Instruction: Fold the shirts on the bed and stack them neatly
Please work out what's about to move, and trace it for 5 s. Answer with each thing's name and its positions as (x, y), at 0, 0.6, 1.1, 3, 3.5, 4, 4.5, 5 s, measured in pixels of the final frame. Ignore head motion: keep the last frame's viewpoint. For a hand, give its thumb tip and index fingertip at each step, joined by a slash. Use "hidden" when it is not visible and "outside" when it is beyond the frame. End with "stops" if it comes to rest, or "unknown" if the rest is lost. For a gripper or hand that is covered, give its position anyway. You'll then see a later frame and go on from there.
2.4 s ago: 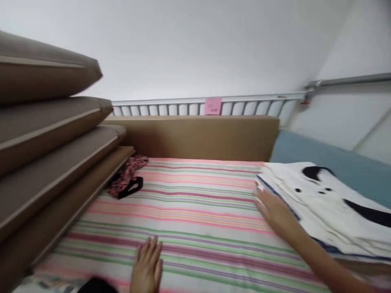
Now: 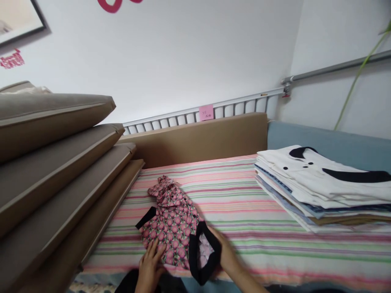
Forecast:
pink floral shirt with black trim: (175, 226) (260, 210) (191, 222) hidden (183, 150) (192, 218) (198, 225) (205, 234)
left hand: (156, 268)/(165, 246) (293, 268)/(292, 292) (156, 219)/(161, 217) unknown

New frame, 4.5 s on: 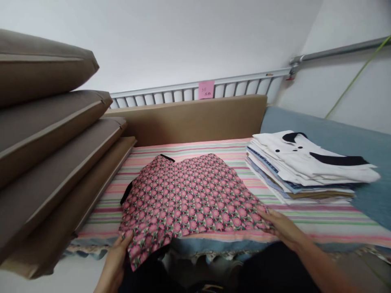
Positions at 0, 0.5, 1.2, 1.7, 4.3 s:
pink floral shirt with black trim: (189, 199) (195, 206) (187, 184) (188, 190) (188, 190)
left hand: (138, 233)/(137, 231) (141, 257)/(137, 264) unknown
right hand: (254, 212)/(253, 210) (262, 235)/(261, 225) (236, 173)/(235, 170) (253, 196)/(253, 200) (230, 196)/(229, 190)

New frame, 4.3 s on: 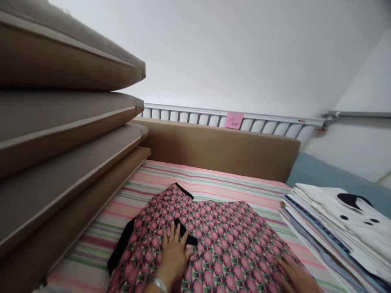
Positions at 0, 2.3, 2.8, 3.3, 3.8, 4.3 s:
pink floral shirt with black trim: (211, 244) (213, 257) (205, 254) (214, 267) (218, 264) (228, 262)
left hand: (193, 246)/(189, 228) (169, 220)/(167, 220) (166, 239)/(164, 233) unknown
right hand: (273, 267)/(267, 252) (262, 208)/(260, 206) (284, 242)/(275, 234) (290, 255)/(279, 252) (243, 248)/(239, 235) (190, 260)/(184, 240)

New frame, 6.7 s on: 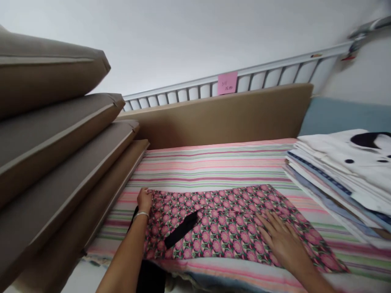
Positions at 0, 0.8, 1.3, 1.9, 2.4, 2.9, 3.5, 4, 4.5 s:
pink floral shirt with black trim: (226, 225) (209, 221) (213, 219) (222, 225) (218, 226) (177, 225) (172, 223) stops
left hand: (151, 190)/(148, 189) (186, 208)/(181, 196) (213, 215)/(204, 199) (225, 207)/(214, 193) (232, 221)/(224, 204) (140, 214)/(156, 208) (129, 225)/(143, 220) unknown
right hand: (261, 231)/(256, 216) (261, 227)/(256, 213) (292, 211)/(294, 204) (286, 204)/(280, 217) (266, 198)/(264, 199) (156, 202)/(157, 201) (146, 210)/(148, 207) (190, 197)/(191, 199) unknown

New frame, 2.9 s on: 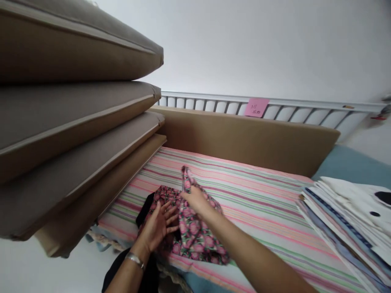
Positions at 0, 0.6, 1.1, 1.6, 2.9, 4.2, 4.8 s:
pink floral shirt with black trim: (189, 224) (182, 221) (181, 221) (180, 221) (233, 233) (239, 233) (239, 233)
left hand: (160, 202)/(173, 202) (144, 209)/(155, 210) unknown
right hand: (176, 196)/(175, 195) (159, 201)/(160, 198) (207, 201)/(206, 204) unknown

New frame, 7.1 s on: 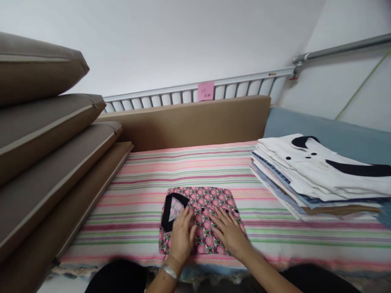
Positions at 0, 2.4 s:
pink floral shirt with black trim: (200, 220) (360, 127)
left hand: (192, 226)/(191, 212) (270, 111)/(262, 110)
right hand: (215, 227)/(210, 213) outside

